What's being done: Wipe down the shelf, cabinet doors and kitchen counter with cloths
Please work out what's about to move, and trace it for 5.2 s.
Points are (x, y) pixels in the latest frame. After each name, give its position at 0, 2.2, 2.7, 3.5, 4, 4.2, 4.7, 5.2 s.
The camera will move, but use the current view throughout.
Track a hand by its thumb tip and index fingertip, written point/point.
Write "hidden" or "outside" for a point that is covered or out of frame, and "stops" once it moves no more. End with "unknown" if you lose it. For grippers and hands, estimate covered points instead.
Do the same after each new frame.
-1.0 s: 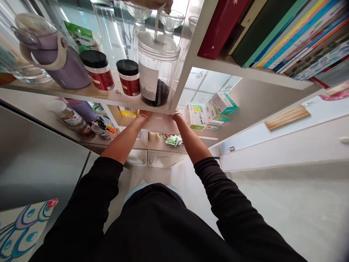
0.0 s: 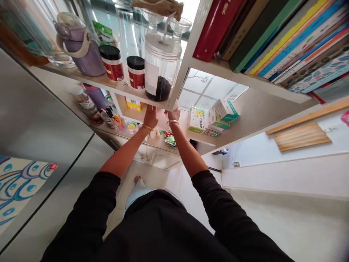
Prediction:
left hand: (155, 115)/(157, 104) outside outside outside outside outside outside outside
right hand: (165, 106)/(168, 106) outside outside outside outside outside outside outside

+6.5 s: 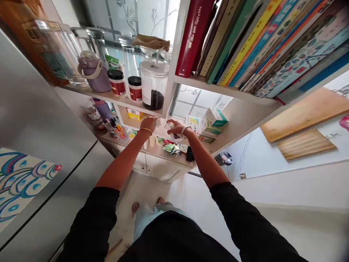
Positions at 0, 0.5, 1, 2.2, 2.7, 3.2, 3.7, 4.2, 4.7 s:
blue and white medicine box: (177, 134) (172, 130) (172, 131) (170, 130) (161, 128) (155, 127) (149, 126) (156, 126) (171, 122)
right hand: (169, 134)/(166, 124) (164, 130)/(163, 122) (164, 130)/(164, 121) (160, 129)/(161, 124) (151, 123)/(154, 125) unknown

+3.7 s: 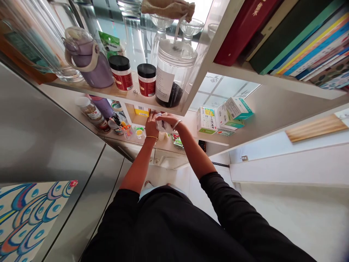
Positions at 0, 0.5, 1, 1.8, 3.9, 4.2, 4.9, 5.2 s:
blue and white medicine box: (164, 126) (172, 126) (187, 119) (207, 110) hidden hidden (212, 106) (212, 106)
small teal and white medicine box: hidden hidden hidden hidden outside (126, 210) (211, 118) (211, 114)
left hand: (159, 119)/(158, 112) (174, 126)/(171, 118) unknown
right hand: (156, 119)/(159, 120) (170, 116)/(172, 118) (187, 124)/(190, 127) (207, 144)/(206, 145) unknown

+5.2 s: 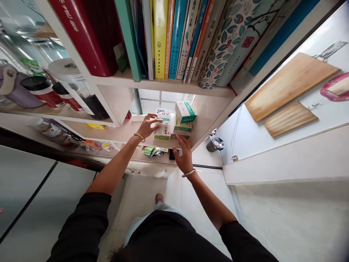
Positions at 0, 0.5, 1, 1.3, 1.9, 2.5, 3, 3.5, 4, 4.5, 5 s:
left hand: (159, 125)/(162, 121) (129, 183)/(128, 174) outside outside outside outside outside outside outside outside unknown
right hand: (175, 146)/(175, 135) (159, 143)/(157, 137) (83, 226)/(92, 214) outside outside outside outside outside outside unknown

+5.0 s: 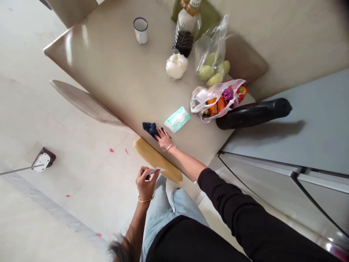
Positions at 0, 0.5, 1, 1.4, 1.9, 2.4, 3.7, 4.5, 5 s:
dark navy cloth: (152, 130) (223, 202) outside outside outside outside outside outside outside
red and white sachet: (155, 171) (178, 181) (266, 237) outside outside outside outside stops
small black clip: (148, 178) (173, 184) hidden hidden hidden hidden outside outside outside
left hand: (158, 170)/(156, 172) (184, 180)/(180, 181) (273, 245)/(257, 232) outside outside outside outside outside outside
right hand: (158, 140)/(154, 134) (223, 199)/(222, 190) outside outside outside outside outside outside outside

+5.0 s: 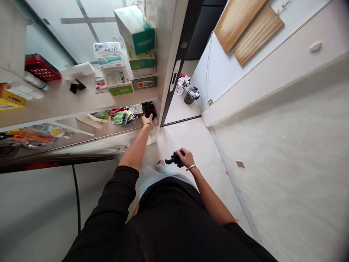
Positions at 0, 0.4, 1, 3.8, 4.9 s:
dark navy cloth: (176, 158) (188, 160) (172, 157) (122, 205) (176, 146)
black handheld fan: (149, 110) (148, 110) (134, 120) outside hidden
left hand: (152, 114)/(150, 114) (152, 113)/(149, 112) (143, 133)/(139, 134) outside (140, 123)/(140, 118)
right hand: (177, 150)/(178, 155) (186, 152)/(188, 157) (168, 149)/(173, 155) (114, 197)/(119, 194) (178, 138)/(176, 137)

